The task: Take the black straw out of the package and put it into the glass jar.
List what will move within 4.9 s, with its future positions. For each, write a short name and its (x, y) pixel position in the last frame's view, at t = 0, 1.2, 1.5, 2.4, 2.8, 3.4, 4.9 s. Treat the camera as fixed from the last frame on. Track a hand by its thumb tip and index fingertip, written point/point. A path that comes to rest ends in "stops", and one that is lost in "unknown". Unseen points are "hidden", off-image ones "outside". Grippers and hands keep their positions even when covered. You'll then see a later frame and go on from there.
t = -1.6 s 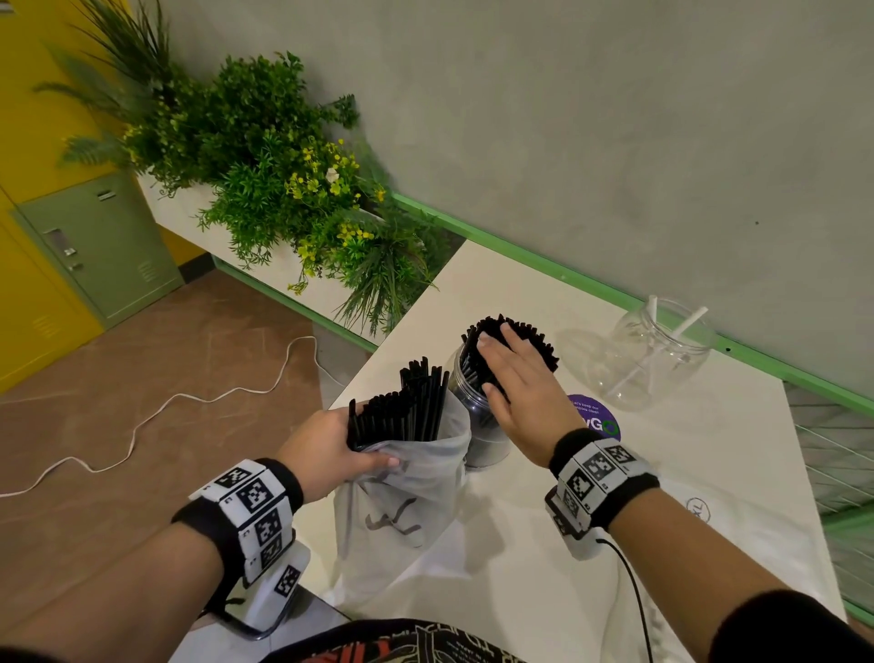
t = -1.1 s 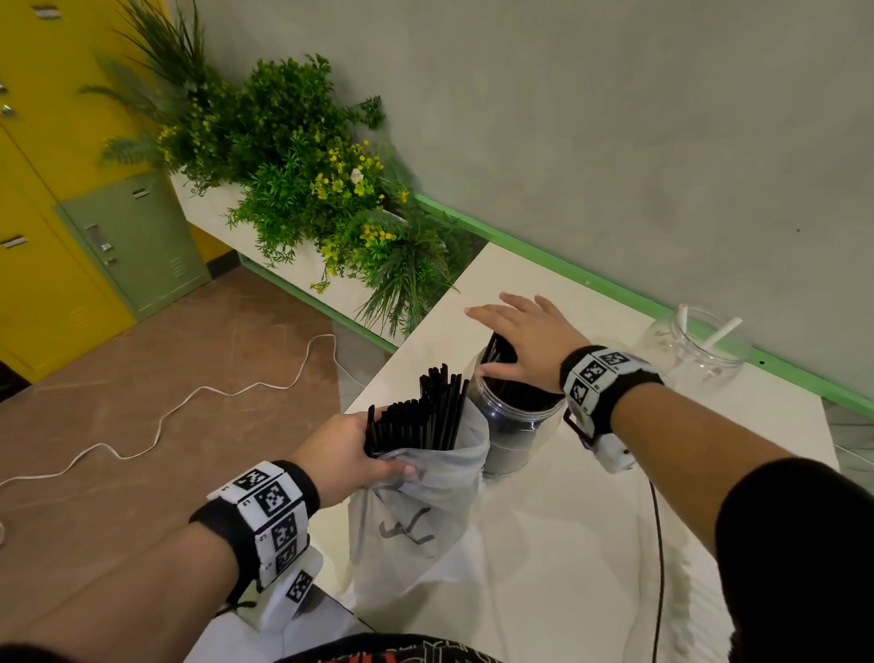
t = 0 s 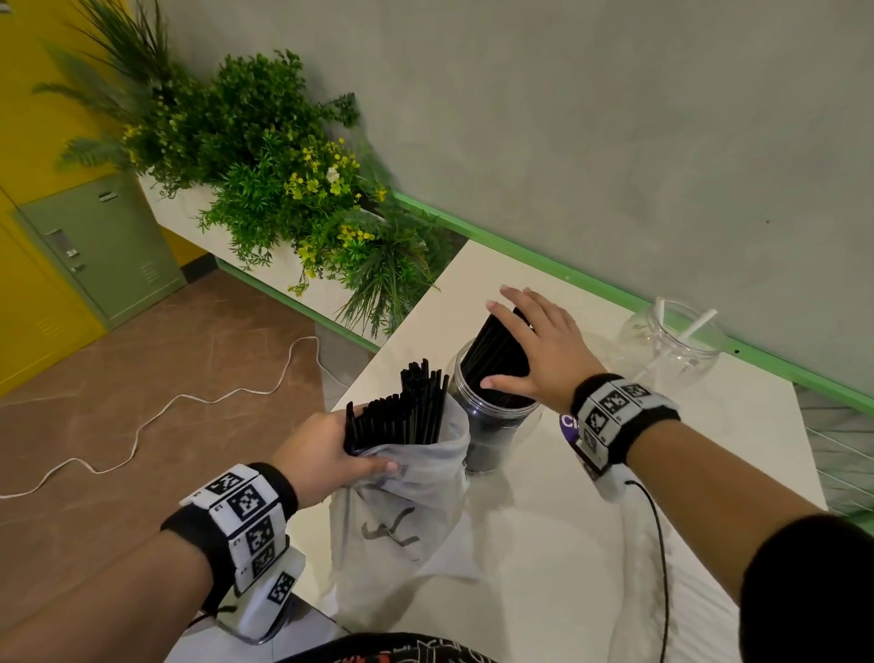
translucent plastic straw bag: (399, 517) (387, 546) (392, 535) stops
bunch of black straws: hidden (431, 432) (451, 423) (524, 343) (531, 343) (551, 334) (494, 364)
bunch of black straws: (392, 417) (378, 446) (381, 436) (393, 426) (396, 425) stops
left hand: (400, 467)/(385, 444) (383, 486)/(379, 469) (387, 478)/(384, 451) (405, 466)/(392, 440) (415, 471)/(388, 447) (410, 474)/(388, 442) (400, 465)/(381, 440)
right hand: (482, 378)/(491, 305) (391, 474)/(408, 424) (413, 445)/(426, 423) (539, 275)/(567, 262) (551, 276)/(580, 260) (567, 290)/(593, 270) (478, 343)/(469, 324)

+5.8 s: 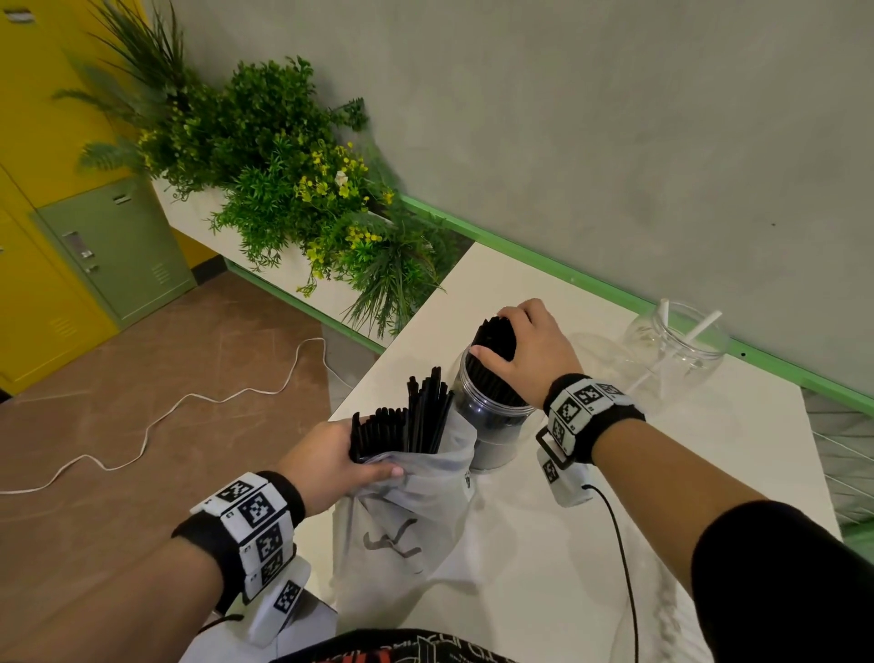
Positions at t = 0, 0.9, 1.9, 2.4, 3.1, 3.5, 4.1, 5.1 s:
translucent plastic straw bag: (400, 526) (399, 520) (392, 546) (401, 543) (414, 544) (411, 542) (428, 541) (452, 526)
bunch of black straws: (404, 425) (402, 419) (416, 442) (441, 438) (451, 446) (461, 449) (474, 452) (524, 445)
left hand: (403, 468)/(386, 442) (402, 463)/(380, 444) (405, 488)/(401, 467) (410, 489)/(397, 412) (404, 448)/(409, 407) (376, 447)/(420, 429) (453, 511)/(445, 438) (441, 486)/(452, 428)
right hand: (476, 345)/(499, 313) (473, 336)/(475, 303) (398, 482)/(433, 386) (421, 450)/(431, 436) (430, 436)/(451, 393) (442, 427)/(471, 384) (468, 420)/(465, 413) (502, 429)/(514, 426)

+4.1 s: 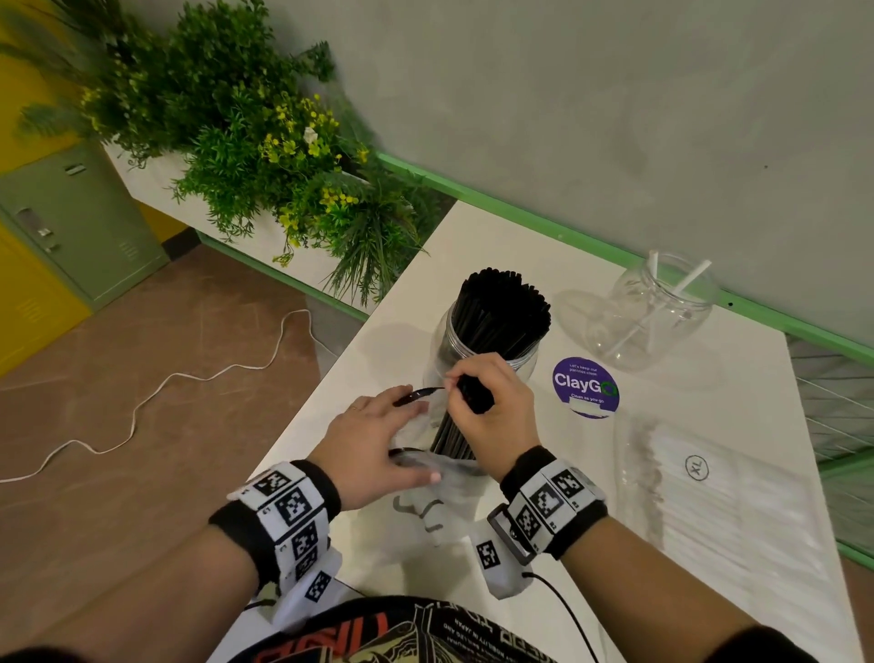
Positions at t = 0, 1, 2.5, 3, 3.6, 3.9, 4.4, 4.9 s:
translucent plastic straw bag: (417, 509) (442, 494) (448, 490) stops
bunch of black straws: (462, 417) (512, 406) (589, 273) (560, 274) (571, 276) (562, 279) stops
left hand: (442, 477)/(432, 404) (431, 451)/(440, 393) (456, 364)/(460, 340) (437, 352)/(452, 348) (473, 334)/(480, 331) (495, 322)/(499, 301) (497, 319)/(499, 305) (503, 317)/(499, 305)
right hand: (454, 385)/(450, 378) (490, 392)/(501, 388) (547, 263)/(558, 259) (519, 275)/(525, 272) (527, 284)/(533, 285) (514, 293)/(520, 286) (529, 288)/(534, 276) (527, 278)/(529, 280)

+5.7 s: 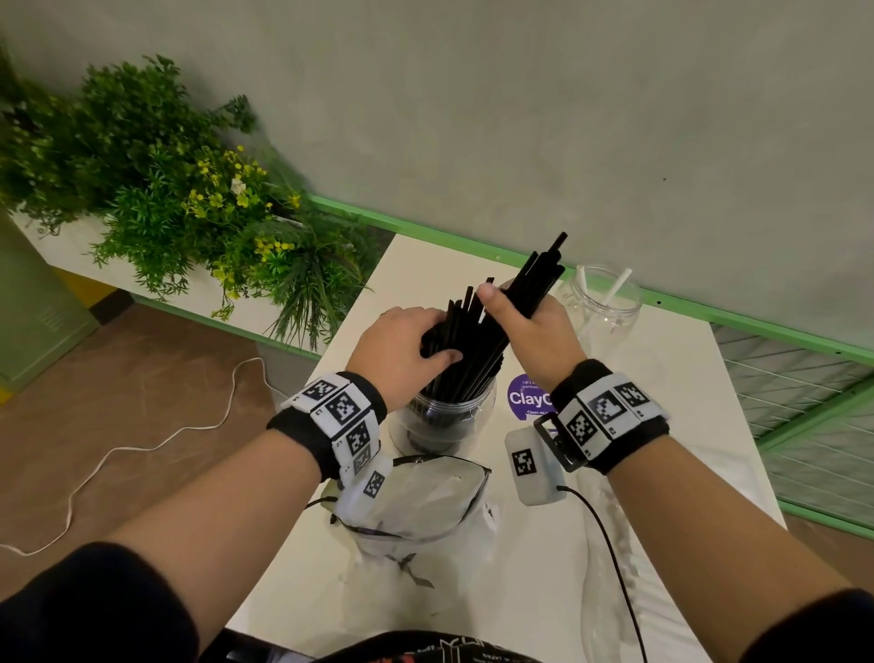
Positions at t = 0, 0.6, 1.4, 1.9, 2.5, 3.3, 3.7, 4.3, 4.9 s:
bunch of black straws: (492, 321) (500, 324) (499, 331) (497, 336) (504, 336) (480, 356) (480, 361) hidden hidden
left hand: (458, 346)/(451, 326) (463, 347)/(474, 328) (492, 336)/(493, 277) (464, 314)/(478, 285) (482, 357)/(478, 334) (472, 366)/(470, 319) (464, 348)/(483, 293) (476, 369)/(490, 335) (440, 369)/(439, 323)
right hand: (481, 283)/(486, 314) (503, 279)/(525, 230) (524, 272)/(512, 255) (534, 274)/(525, 260) (524, 284)/(515, 270) (495, 333)/(495, 307) (506, 345)/(503, 331) (508, 353)/(503, 341) (498, 350)/(484, 340)

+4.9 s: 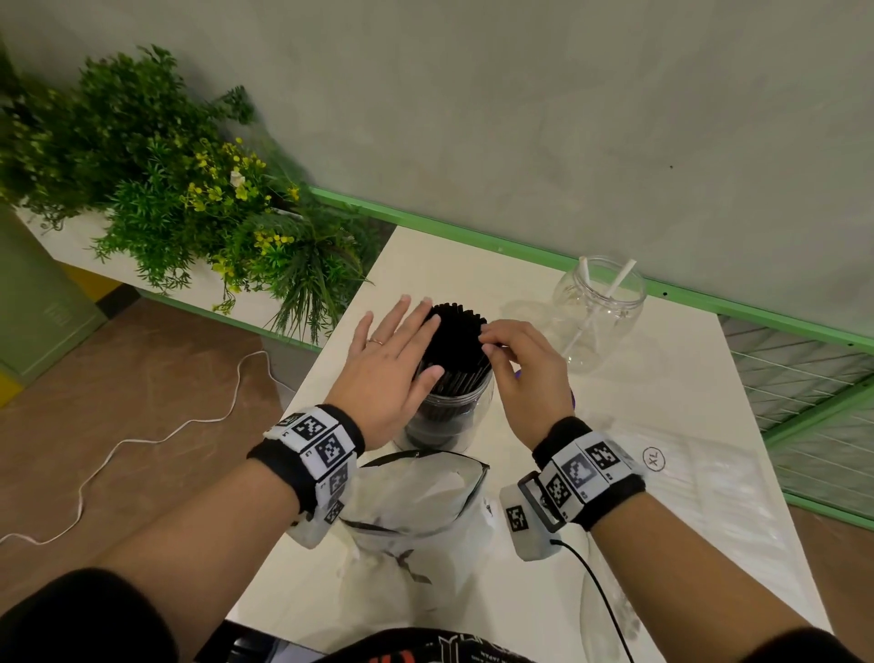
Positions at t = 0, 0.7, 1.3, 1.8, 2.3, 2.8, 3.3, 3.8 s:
left hand: (436, 364)/(436, 317) (393, 362)/(396, 318) (436, 390)/(421, 318) (468, 387)/(450, 325) (440, 365)/(424, 322) (440, 355)/(430, 294) (370, 356)/(355, 314) unknown
right hand: (496, 344)/(481, 334) (425, 371)/(421, 323) (433, 363)/(457, 276) (451, 395)/(458, 311) (433, 383)/(479, 307) (456, 359)/(459, 313) (435, 371)/(434, 312) unknown

